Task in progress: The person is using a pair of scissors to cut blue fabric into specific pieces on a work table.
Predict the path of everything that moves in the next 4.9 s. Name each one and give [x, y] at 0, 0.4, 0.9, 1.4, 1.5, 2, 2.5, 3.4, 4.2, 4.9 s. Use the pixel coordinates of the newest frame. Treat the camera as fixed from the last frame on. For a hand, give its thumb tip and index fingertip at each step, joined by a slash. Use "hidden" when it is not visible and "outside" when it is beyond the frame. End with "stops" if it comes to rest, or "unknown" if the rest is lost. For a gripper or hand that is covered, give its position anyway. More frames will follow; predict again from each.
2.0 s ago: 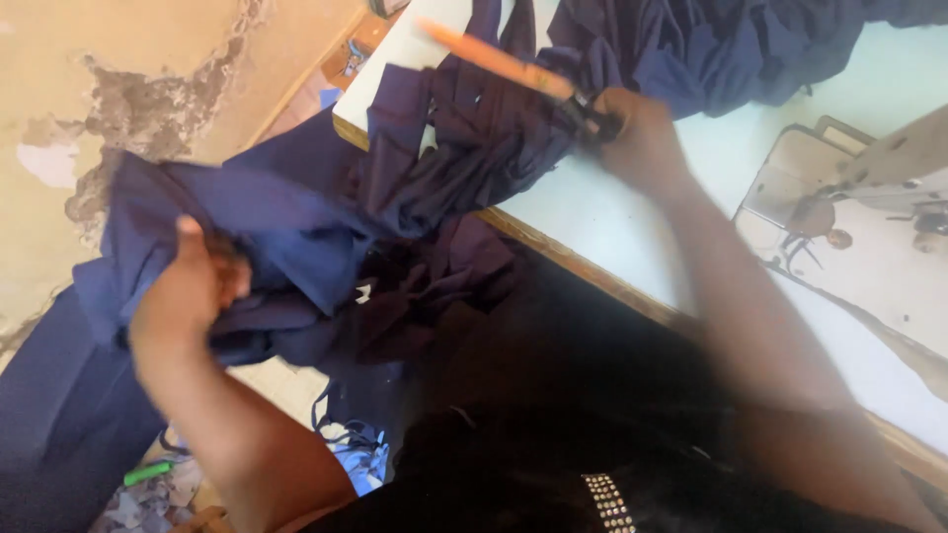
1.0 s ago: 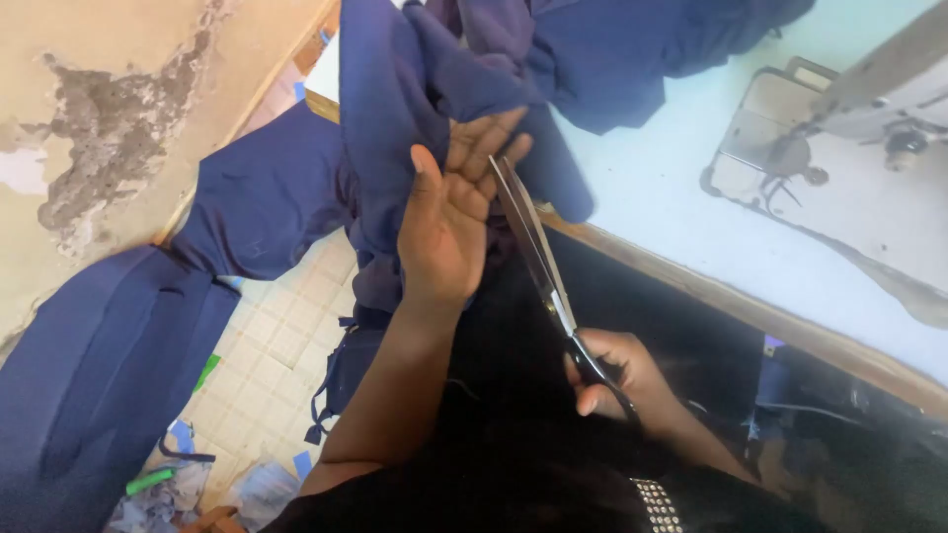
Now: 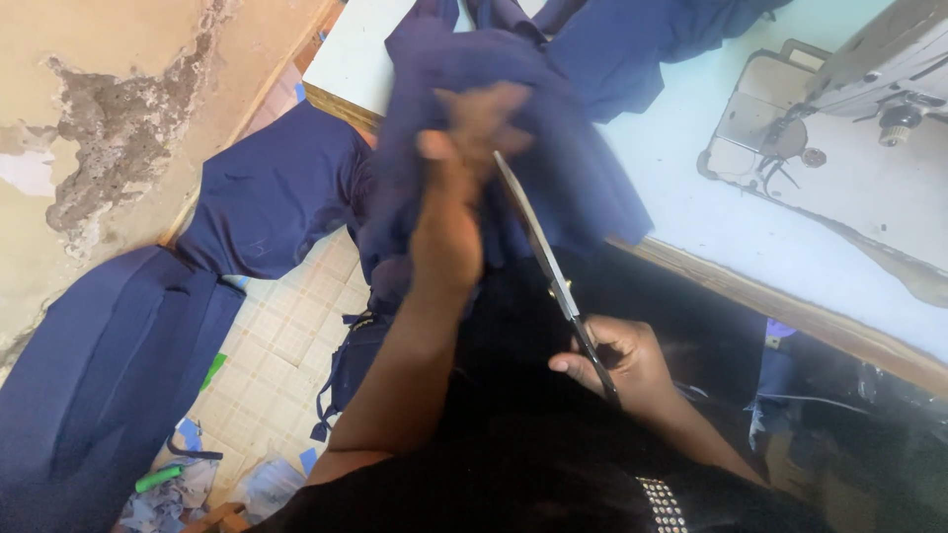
black-handled tailor scissors: [563, 293] [523, 285] [517, 275] [516, 273] [505, 271] [454, 315] [477, 304] [523, 292] [532, 286] [486, 305]
bunch of navy blue fabric pieces: [489, 118] [265, 174] [419, 114] [428, 115] [427, 135] [452, 179] [389, 119] [439, 126] [425, 148] [408, 126]
left hand: [435, 142]/[501, 103] [225, 187]/[241, 117] [400, 188]/[469, 123] [413, 214]/[467, 145] [448, 223]/[457, 166] [398, 217]/[406, 244] [257, 187]/[308, 169] [381, 176]/[482, 144] [416, 216]/[452, 169] [339, 156]/[370, 140]
right hand: [552, 361]/[586, 368] [553, 383]/[563, 370] [521, 359]/[549, 353] [529, 357]/[535, 356] [511, 360]/[529, 351] [485, 379]/[524, 351] [503, 382]/[537, 359] [533, 366]/[561, 365] [550, 377]/[545, 363] [512, 375]/[551, 349]

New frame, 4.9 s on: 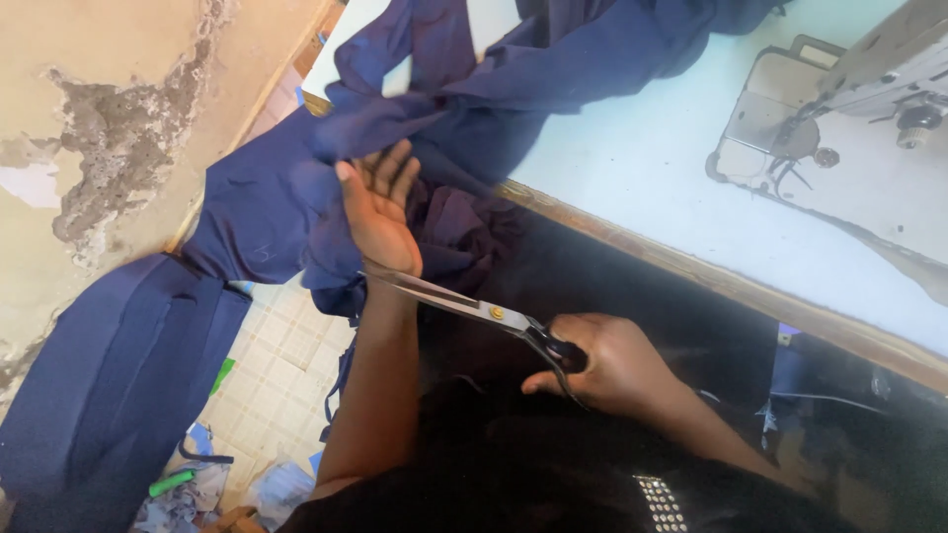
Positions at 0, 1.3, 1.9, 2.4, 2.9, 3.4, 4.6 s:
black-handled tailor scissors: [496, 314] [533, 295] [539, 296] [511, 310] [531, 291] [513, 301] [545, 306]
bunch of navy blue fabric pieces: [415, 133] [414, 133] [422, 140] [443, 169] [384, 133] [409, 132] [453, 121]
left hand: [346, 166]/[376, 148] [396, 208]/[466, 127] [424, 246]/[475, 147] [462, 169]/[426, 148] [290, 162]/[339, 152] [336, 194]/[418, 166] [387, 208]/[474, 144]
right hand: [524, 385]/[563, 358] [548, 387]/[570, 371] [563, 387]/[562, 374] [534, 389]/[577, 363] [543, 376]/[574, 367] [532, 392]/[555, 377] [584, 393]/[577, 384]

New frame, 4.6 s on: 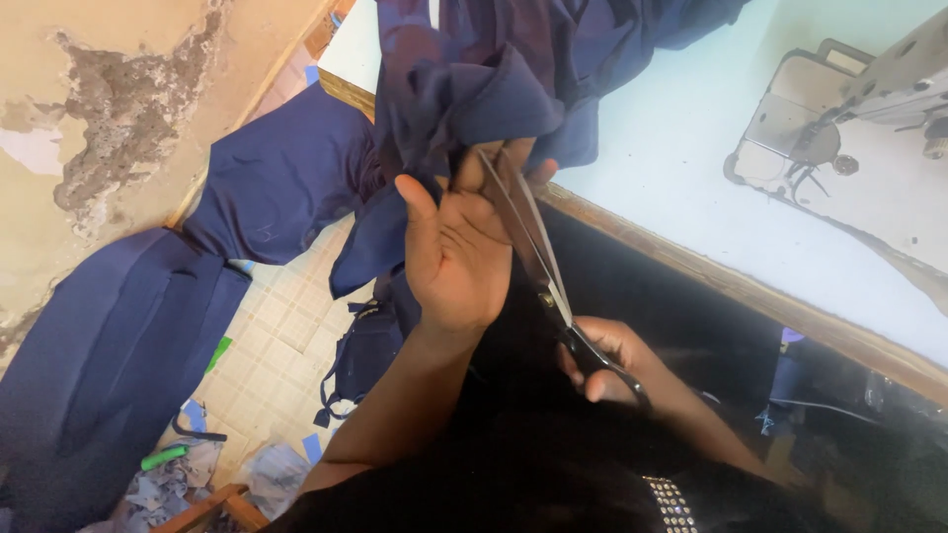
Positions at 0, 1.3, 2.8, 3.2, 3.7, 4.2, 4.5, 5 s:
black-handled tailor scissors: [554, 298] [543, 295] [540, 294] [537, 301] [538, 290] [536, 282] [509, 298] [516, 298]
bunch of navy blue fabric pieces: [474, 104] [469, 95] [438, 96] [451, 118] [459, 128] [445, 130] [448, 147] [450, 88]
left hand: [402, 189]/[494, 128] [393, 153]/[494, 156] [385, 154]/[412, 129] [384, 121]/[432, 142] [404, 157]/[475, 196] [432, 178]/[483, 137] [499, 217]/[492, 215] [411, 112]/[452, 108]
right hand: [591, 385]/[582, 377] [561, 394]/[583, 375] [552, 386]/[577, 376] [553, 392]/[575, 379] [542, 370]/[574, 367] [548, 378]/[556, 368] [527, 376]/[563, 361] [534, 382]/[582, 367]

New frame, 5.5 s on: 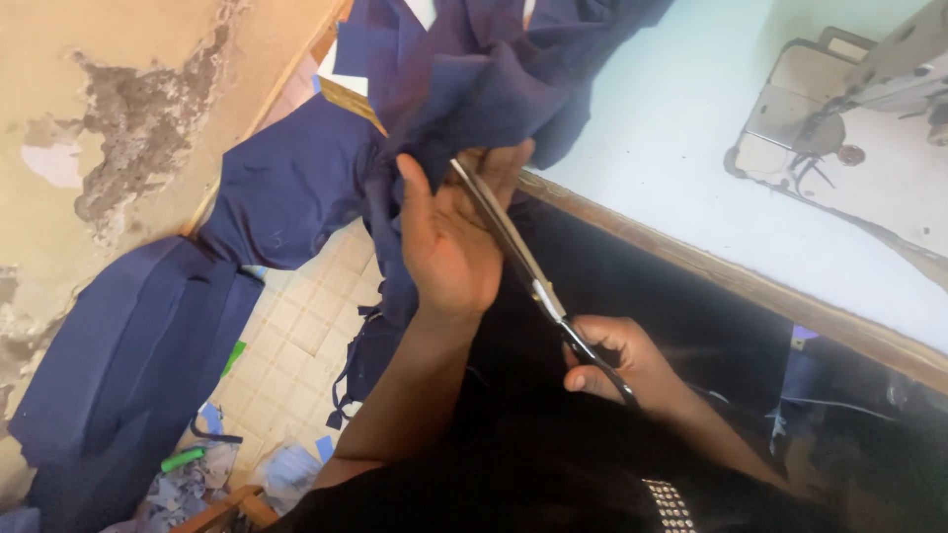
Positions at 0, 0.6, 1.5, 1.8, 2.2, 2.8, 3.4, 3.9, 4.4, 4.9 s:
black-handled tailor scissors: [544, 293] [551, 286] [537, 279] [543, 272] [555, 302] [551, 289] [554, 286] [550, 285] [502, 292] [514, 289]
bunch of navy blue fabric pieces: [474, 104] [474, 97] [490, 110] [478, 90] [366, 79] [465, 115] [450, 113] [453, 111] [457, 136] [429, 112]
left hand: [400, 167]/[483, 144] [414, 169]/[512, 130] [557, 161]/[566, 128] [478, 94]/[516, 93] [286, 145]/[371, 151] [424, 162]/[520, 138] [419, 180]/[528, 122] [434, 177]/[536, 119] [529, 179]/[500, 153] [399, 127]/[441, 122]
right hand: [560, 381]/[577, 374] [555, 367]/[579, 370] [544, 361]/[573, 352] [548, 357]/[587, 356] [569, 396]/[590, 374] [554, 381]/[584, 369] [568, 380]/[582, 373] [560, 364]/[578, 366] [532, 378]/[573, 354] [531, 367]/[571, 342]

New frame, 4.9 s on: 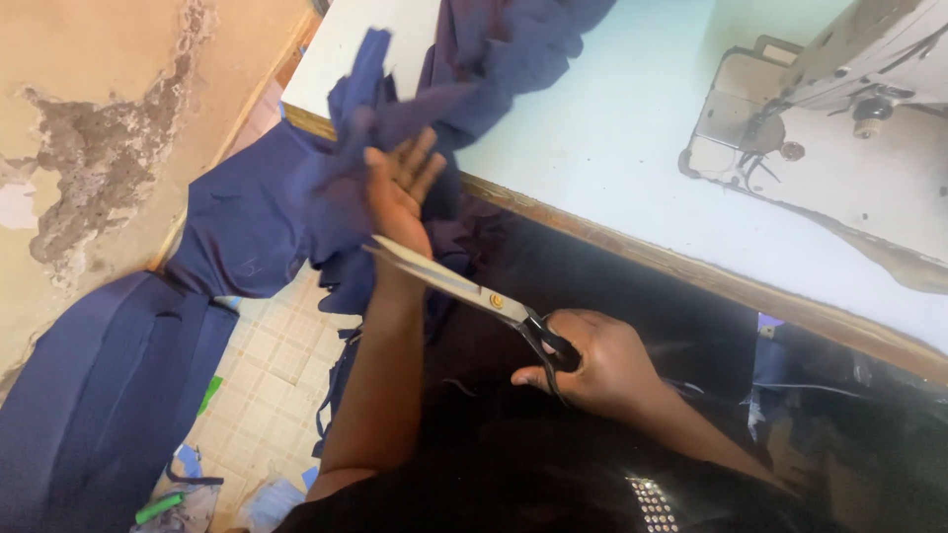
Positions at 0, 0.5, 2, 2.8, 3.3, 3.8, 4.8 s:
black-handled tailor scissors: [495, 301] [497, 309] [519, 306] [489, 318] [522, 288] [527, 290] [526, 275]
bunch of navy blue fabric pieces: [400, 133] [386, 122] [425, 132] [399, 136] [410, 133] [403, 139] [435, 144]
left hand: [371, 150]/[413, 142] [343, 186]/[409, 168] [397, 217]/[462, 161] [350, 172]/[378, 154] [416, 174]/[466, 138] [427, 188]/[491, 142] [461, 215]/[489, 168]
right hand: [517, 376]/[554, 349] [528, 395]/[553, 377] [546, 392]/[544, 373] [517, 389]/[554, 362] [535, 377]/[555, 372] [532, 350]/[565, 360] [541, 357]/[553, 366]

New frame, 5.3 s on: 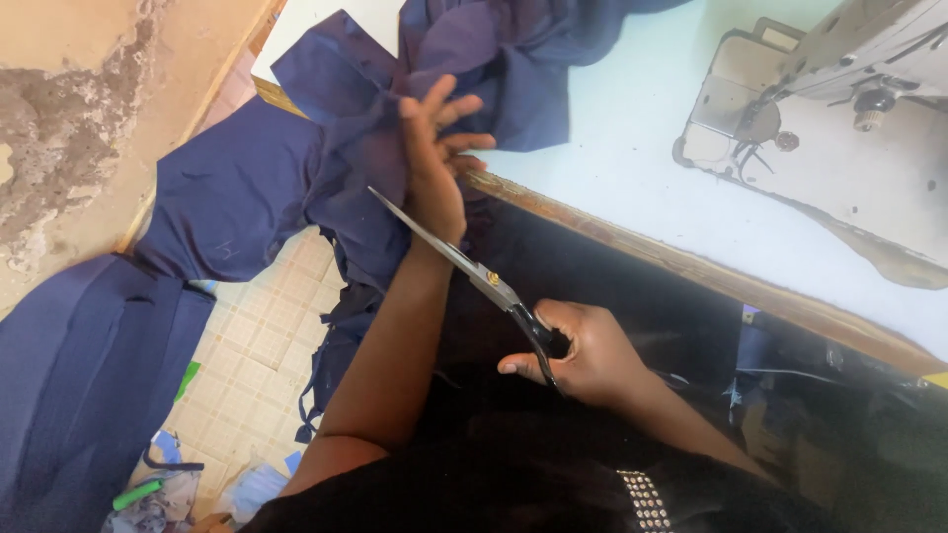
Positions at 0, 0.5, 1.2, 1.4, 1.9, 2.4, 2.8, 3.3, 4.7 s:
black-handled tailor scissors: [489, 281] [538, 285] [512, 282] [523, 281] [527, 272] [524, 273] [525, 272] [525, 283] [631, 102]
bunch of navy blue fabric pieces: [407, 118] [397, 128] [398, 99] [427, 111] [419, 116] [411, 116] [418, 119] [424, 121] [337, 116]
left hand: [403, 113]/[452, 84] [412, 184]/[419, 142] [354, 161]/[405, 138] [391, 155]/[472, 132] [411, 153]/[487, 110] [401, 161]/[479, 107] [418, 169]/[487, 122] [424, 197]/[513, 123] [324, 181]/[384, 145]
right hand: [501, 364]/[560, 349] [545, 386]/[564, 363] [530, 379]/[546, 367] [534, 377]/[552, 368] [528, 336]/[561, 346] [529, 367]/[550, 362] [527, 360]/[550, 357] [573, 372]/[545, 365] [564, 174]/[602, 139]

